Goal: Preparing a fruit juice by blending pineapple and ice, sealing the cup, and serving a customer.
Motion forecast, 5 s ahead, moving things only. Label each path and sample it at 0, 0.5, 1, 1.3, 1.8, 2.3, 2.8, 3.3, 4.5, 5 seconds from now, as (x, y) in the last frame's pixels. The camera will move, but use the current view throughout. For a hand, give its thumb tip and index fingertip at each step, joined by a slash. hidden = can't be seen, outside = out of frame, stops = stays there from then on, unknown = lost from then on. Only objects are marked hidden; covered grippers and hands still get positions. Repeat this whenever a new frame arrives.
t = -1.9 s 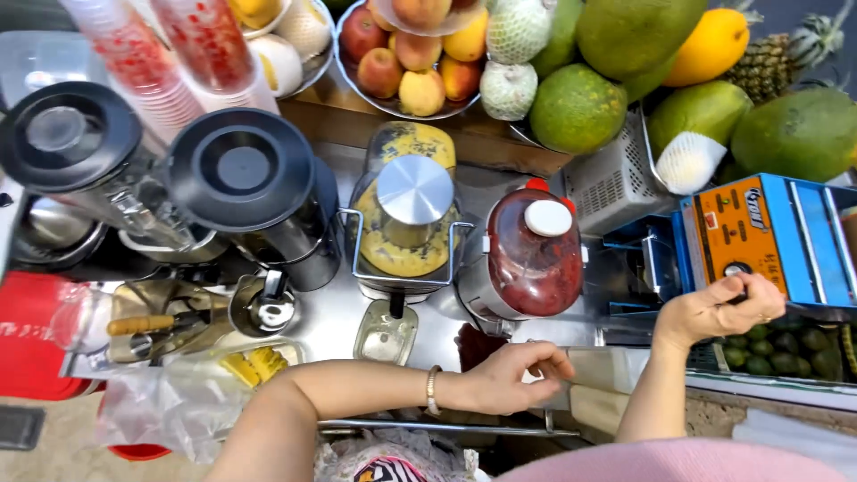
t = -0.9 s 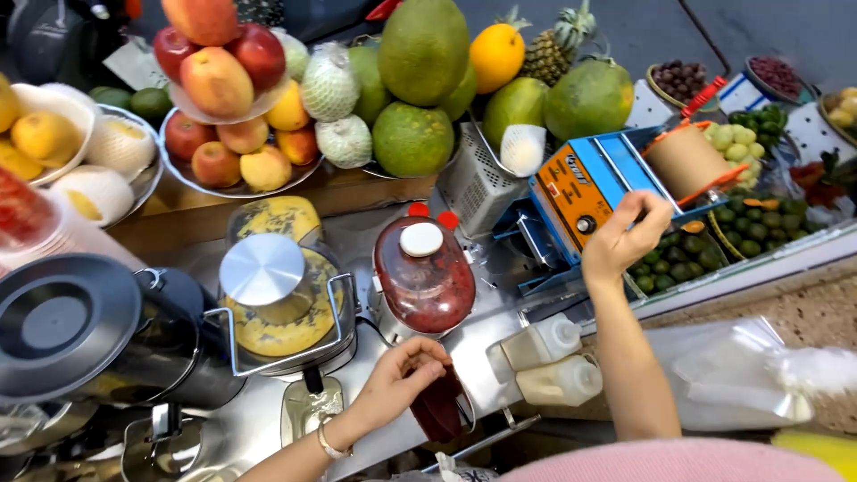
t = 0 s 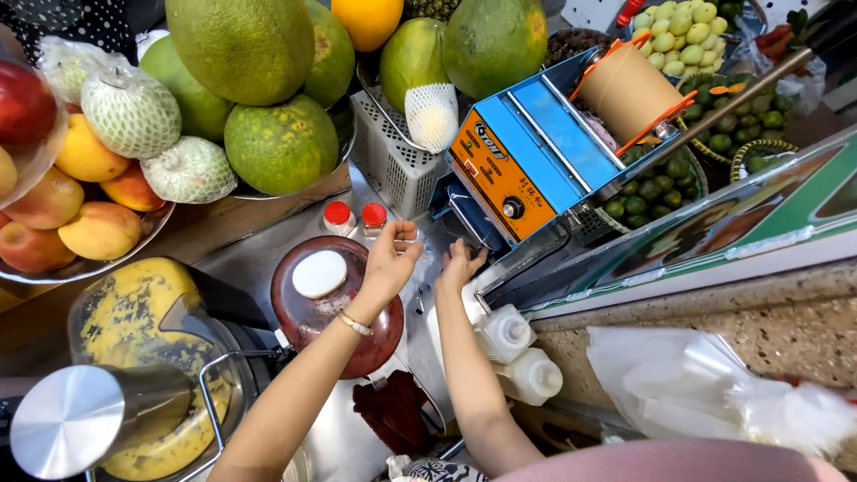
metal sliding cup tray of the sealer: (467, 225) (454, 231) (435, 239) stops
printed plastic cup of yellow juice: hidden (473, 201) (473, 201) (473, 201) (457, 221) (462, 216) (441, 213) (379, 291) outside outside
clear plastic carrier bag: hidden hidden hidden hidden hidden hidden hidden hidden (608, 368) outside
scrap of clear sealing film: hidden (423, 271) (403, 302) (432, 287) (445, 318) hidden hidden hidden hidden hidden
left hand: (420, 246)/(411, 226) (419, 237)/(404, 209) (401, 242)/(402, 240) (441, 317)/(440, 312) (429, 245)/(441, 218) (465, 253)/(462, 195) (471, 241)/(459, 198) (389, 293)/(352, 241) outside outside/(307, 476)
right hand: (456, 239)/(478, 241) (427, 285)/(437, 270) (426, 301)/(415, 301) (452, 270)/(434, 271) (463, 303)/(454, 305) (460, 256)/(443, 238) (462, 253)/(446, 236) (456, 339)/(460, 317) (571, 387)/(580, 400) outside

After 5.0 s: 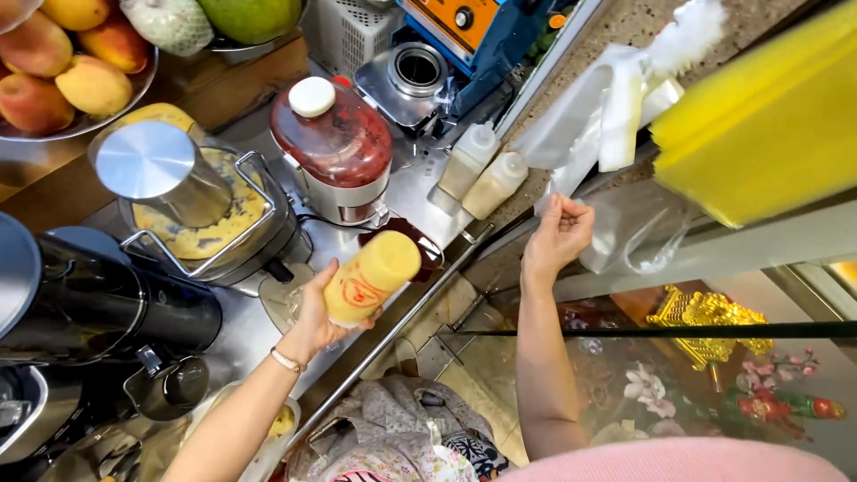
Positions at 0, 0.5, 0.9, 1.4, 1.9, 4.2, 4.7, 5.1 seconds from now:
printed plastic cup of yellow juice: (371, 277) (358, 264) (324, 273) stops
clear plastic carrier bag: (569, 167) (441, 256) (379, 251) (289, 302) (371, 325) hidden hidden hidden
left hand: (340, 263)/(342, 244) (375, 280)/(358, 238) (345, 297)/(348, 276) (298, 336)/(288, 336) (344, 356)/(335, 350) outside outside outside
right hand: (553, 200)/(557, 209) (481, 247)/(470, 242) (395, 208)/(393, 211) (312, 313)/(306, 312) (360, 299)/(372, 307) unknown

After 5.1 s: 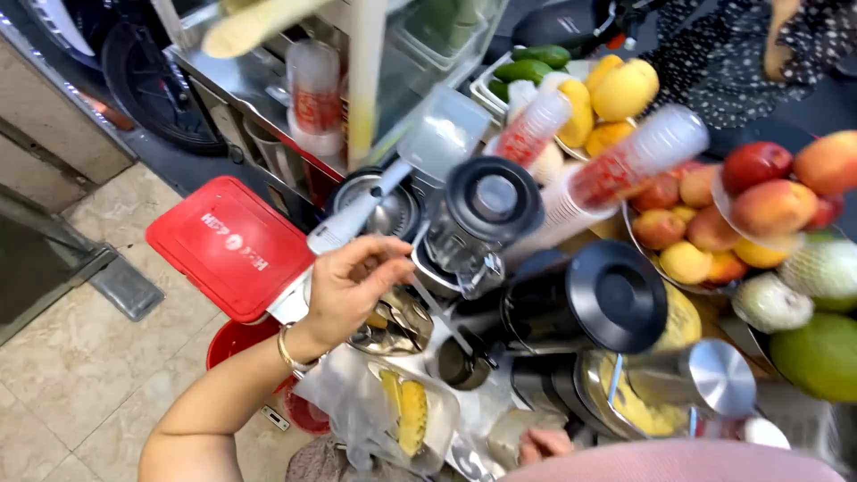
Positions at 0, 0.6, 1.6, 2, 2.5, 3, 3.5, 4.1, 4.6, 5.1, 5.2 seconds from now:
drinking straw: (426, 265) outside outside hidden hidden hidden hidden hidden hidden hidden hidden
blue 20,000 dong banknote: hidden hidden hidden hidden hidden hidden outside outside outside (817, 131) (817, 135)
left hand: (401, 263)/(403, 248) outside outside/(540, 477) outside outside outside outside (833, 174)/(856, 158) (833, 117)/(851, 114) (758, 153)/(775, 152) (755, 157)/(775, 157)

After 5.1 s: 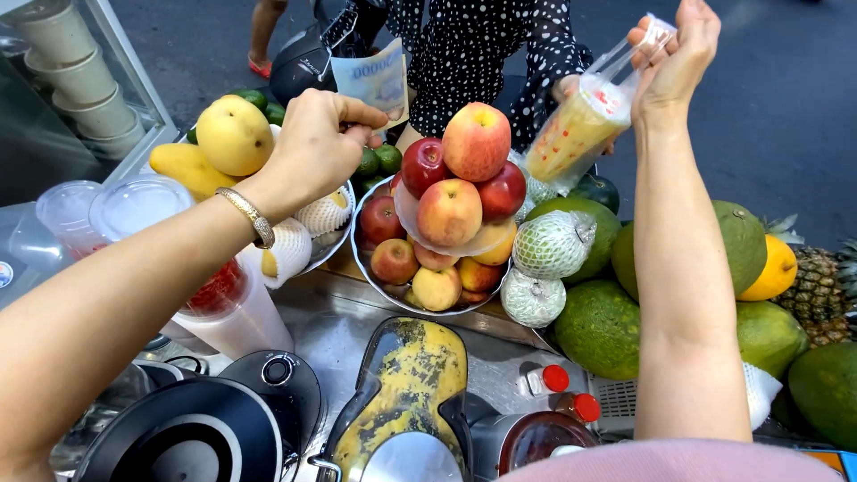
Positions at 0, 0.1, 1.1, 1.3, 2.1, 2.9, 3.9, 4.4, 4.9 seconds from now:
blue 20,000 dong banknote: (371, 86) (371, 91) outside outside outside outside outside outside outside
left hand: (361, 129)/(384, 118) (359, 134)/(386, 124) outside outside outside outside outside outside outside
right hand: (703, 5)/outside (702, 4)/outside outside outside outside outside outside unknown

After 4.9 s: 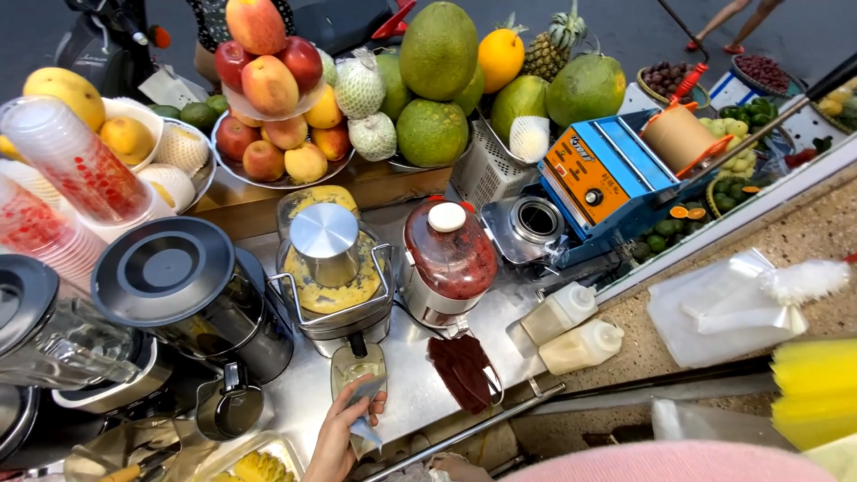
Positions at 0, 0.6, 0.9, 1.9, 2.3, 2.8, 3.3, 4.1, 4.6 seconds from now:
blue 20,000 dong banknote: (362, 408) (350, 379) (348, 382) (381, 400) (381, 402) (380, 403) (370, 394) (362, 383) (333, 396)
yellowish-brown banknote: hidden hidden hidden hidden (377, 385) (375, 387) (367, 381) (351, 369) (332, 373)
wad of folded banknotes: hidden (375, 422) (368, 423) (383, 444) (382, 447) (381, 444) (374, 428) (372, 419) (342, 433)
left hand: (360, 395)/(371, 381) (351, 379)/(383, 375) (341, 382)/(375, 377) (382, 401)/(393, 405) (380, 418)/(388, 418) (381, 418)/(390, 421) (376, 414)/(387, 402) (366, 403)/(381, 392) (337, 408)/(354, 394)
right hand: (432, 465)/(427, 462) (378, 415)/(383, 376) (387, 440)/(377, 402) (393, 443)/(390, 433) (394, 437)/(395, 434) (389, 445)/(393, 440) (374, 455)/(390, 443) (378, 442)/(397, 442) (388, 415)/(399, 384)

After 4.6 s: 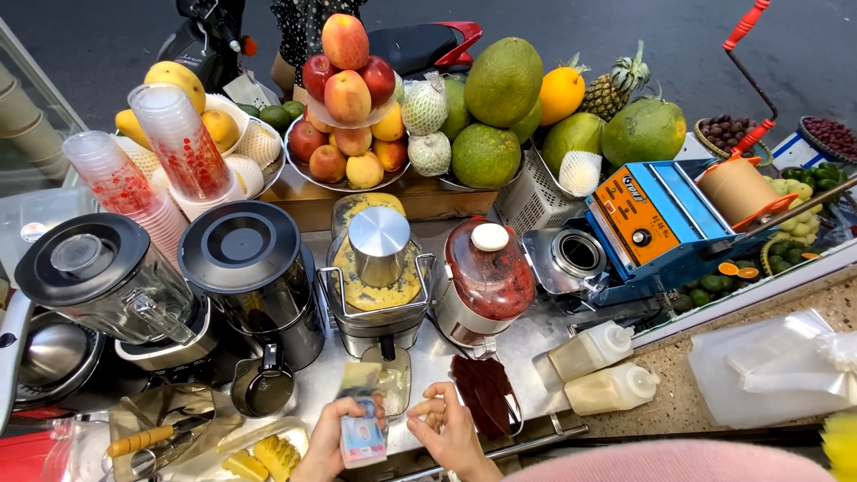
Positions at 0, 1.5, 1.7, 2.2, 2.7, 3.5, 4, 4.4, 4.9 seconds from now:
blue 20,000 dong banknote: (358, 399) (410, 359) (433, 391) (460, 391) (405, 422) hidden hidden hidden hidden
yellowish-brown banknote: (359, 376) (412, 342) (437, 377) (477, 363) (415, 407) (400, 396) (376, 372) (390, 398) (387, 395)
wad of folded banknotes: (362, 436) (396, 396) (406, 431) (403, 435) (401, 440) (395, 416) (377, 391) (395, 411) (392, 399)
left hand: (360, 411)/(377, 400) (396, 374)/(415, 367) (405, 416)/(429, 394) (407, 433)/(432, 402) (401, 432)/(406, 419) (383, 395)/(391, 383) (361, 376)/(369, 366) (387, 407)/(384, 395) (384, 429)/(375, 404)
right hand: (410, 425)/(425, 396) (421, 385)/(423, 349) (437, 387)/(426, 368) (476, 376)/(471, 373) (433, 411)/(418, 396) (428, 401)/(427, 374) (438, 372)/(434, 360) (401, 390)/(389, 351) (398, 382)/(392, 364)

